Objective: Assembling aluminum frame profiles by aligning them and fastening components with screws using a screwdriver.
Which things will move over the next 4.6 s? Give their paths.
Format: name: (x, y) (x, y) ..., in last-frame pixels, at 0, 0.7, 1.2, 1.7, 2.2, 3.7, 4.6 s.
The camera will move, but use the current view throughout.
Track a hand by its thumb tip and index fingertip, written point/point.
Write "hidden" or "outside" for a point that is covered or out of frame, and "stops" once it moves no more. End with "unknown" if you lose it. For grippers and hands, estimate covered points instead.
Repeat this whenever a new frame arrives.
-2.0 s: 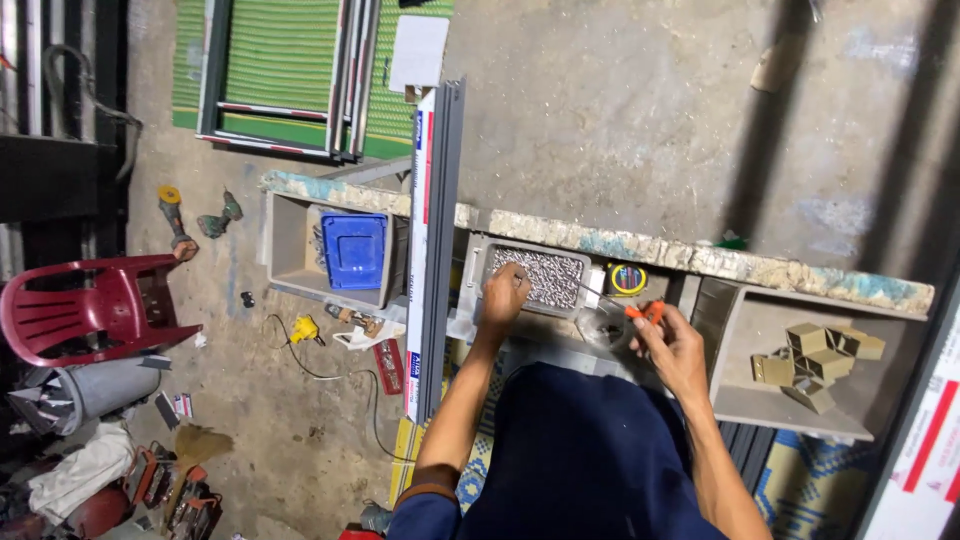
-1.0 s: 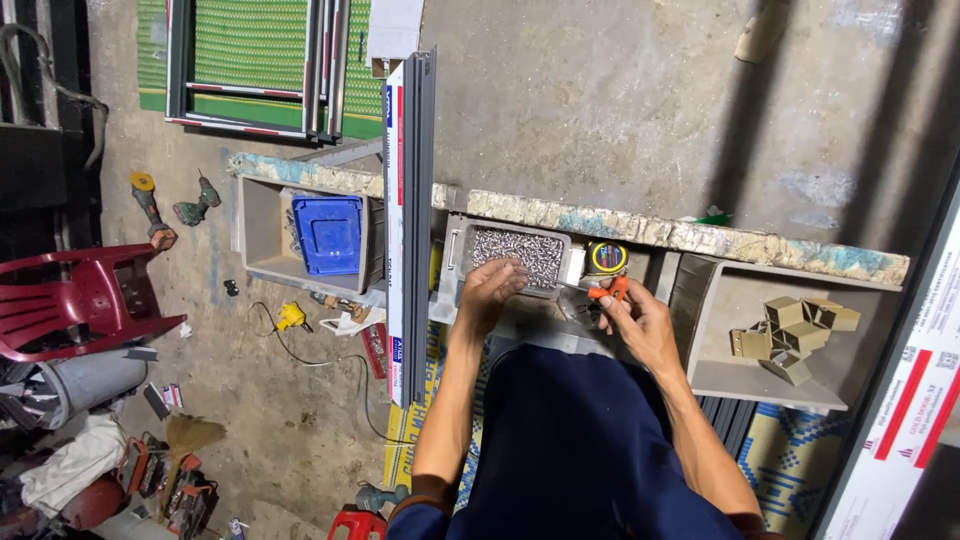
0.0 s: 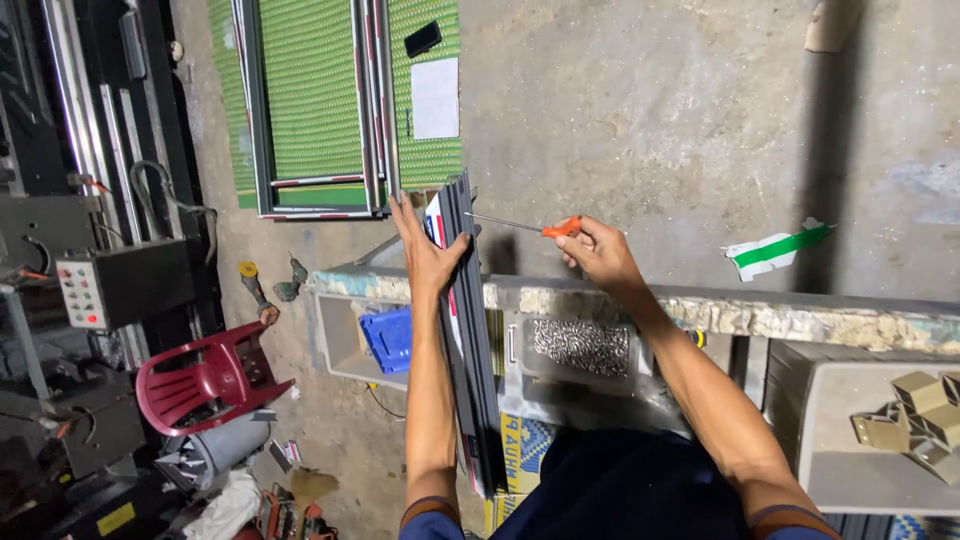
orange T-handle screwdriver: (552, 229) (518, 207) (525, 210) (524, 210) (521, 213) (631, 322) (586, 315)
left hand: (467, 237)/(401, 192) (459, 230)/(410, 183) (460, 230)/(412, 185) (459, 230)/(412, 186) (459, 231)/(412, 187) (546, 342)/(553, 333) (495, 300)/(494, 294)
right hand: (558, 241)/(556, 231) (530, 211)/(527, 186) (537, 208)/(539, 217) (533, 216)/(531, 212) (532, 221)/(535, 214) (628, 340)/(625, 316) (589, 329)/(582, 302)

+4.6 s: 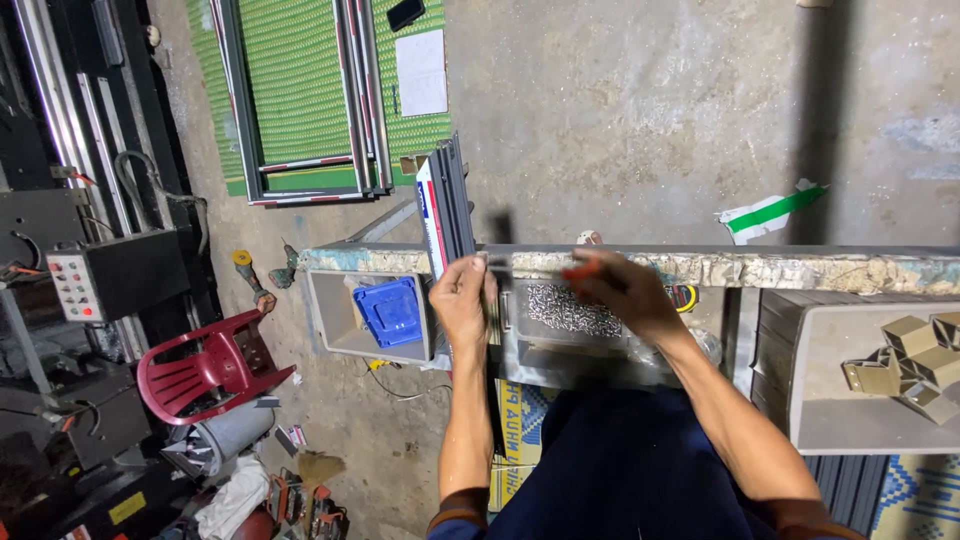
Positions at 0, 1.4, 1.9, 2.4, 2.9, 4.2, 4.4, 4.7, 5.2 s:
orange T-handle screwdriver: (571, 273) (521, 171) (521, 175) (521, 169) (519, 182) (584, 178) (606, 238) (641, 337) (584, 443)
grey aluminum profile with white label film: (456, 274) (457, 272) (458, 276) (457, 274) (456, 278) (467, 295) stops
left hand: (480, 263)/(480, 257) (448, 191)/(391, 154) (448, 192)/(392, 158) (450, 192)/(394, 158) (450, 194)/(395, 160) (597, 311)/(582, 301) (583, 296)/(585, 304) (568, 299)/(567, 289) (507, 450)/(523, 442)
right hand: (574, 286)/(567, 260) (533, 161)/(526, 162) (533, 154)/(538, 152) (530, 164)/(533, 174) (529, 169)/(540, 190) (598, 176)/(598, 157) (618, 242)/(625, 202) (647, 339)/(648, 304) (595, 451)/(588, 424)

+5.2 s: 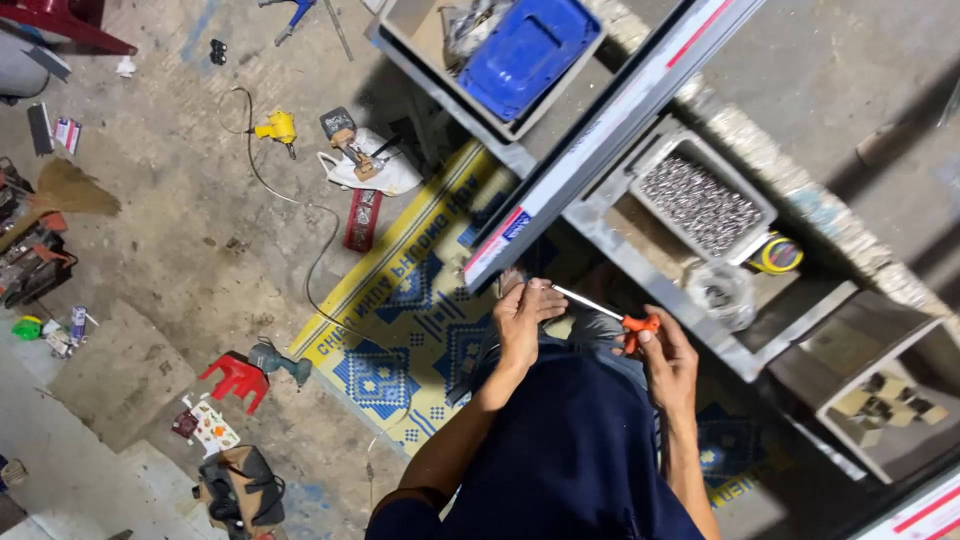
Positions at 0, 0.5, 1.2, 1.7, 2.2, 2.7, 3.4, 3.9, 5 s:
orange T-handle screwdriver: (630, 321) (544, 364) (554, 323) (545, 314) (533, 316) (540, 319) (533, 317) (536, 320) (594, 384)
grey aluminum profile with white label film: (638, 98) (638, 98) (576, 106) (574, 94) (585, 97) (597, 104) (605, 106) (603, 106) (668, 152)
left hand: (540, 283)/(554, 287) (485, 314)/(496, 322) (462, 263)/(444, 260) (459, 265)/(446, 268) (461, 263)/(445, 266) (470, 266)/(451, 267) (469, 268)/(448, 269) (466, 268)/(445, 269) (669, 235)/(672, 220)
right hand: (642, 332)/(648, 307) (547, 376)/(559, 355) (559, 331)/(559, 321) (548, 324)/(551, 312) (546, 328)/(533, 311) (558, 323)/(562, 304) (547, 332)/(534, 317) (553, 330)/(546, 316) (607, 379)/(592, 374)

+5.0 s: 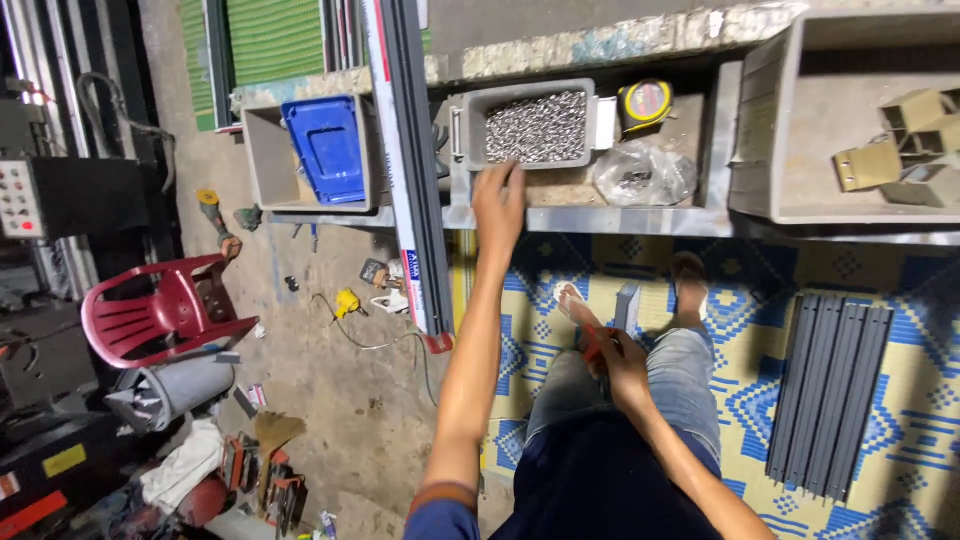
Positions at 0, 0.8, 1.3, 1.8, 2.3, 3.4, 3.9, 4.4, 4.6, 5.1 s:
orange T-handle screwdriver: (595, 343) (614, 328) (558, 356) (526, 357) (504, 322) stops
grey aluminum profile with white label film: (402, 112) (402, 112) (402, 112) (402, 112) (413, 152) stops
left hand: (513, 178)/(509, 164) (520, 275)/(526, 272) (471, 329)/(480, 331) (460, 349)/(461, 352) (418, 322)/(420, 322) stops
right hand: (599, 331)/(594, 334) (625, 334)/(617, 325) (572, 364)/(568, 351) (527, 361)/(530, 345) (512, 327)/(512, 321) (507, 317)/(511, 333) (513, 311)/(509, 312) (512, 317)/(515, 306) (514, 325)/(511, 312) (510, 312)/(507, 336)

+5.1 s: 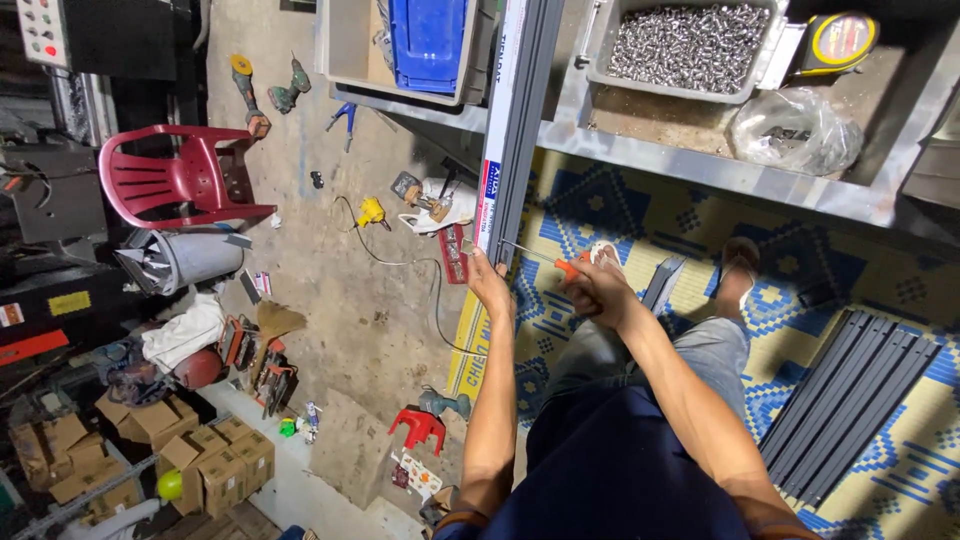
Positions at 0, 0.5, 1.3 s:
orange T-handle screwdriver: (561, 264) (563, 263) (604, 279)
left hand: (473, 246)/(472, 248) (472, 245)/(472, 248) (517, 185)/(491, 157)
right hand: (573, 259)/(562, 284) (556, 270)/(565, 253) (611, 274)/(609, 296)

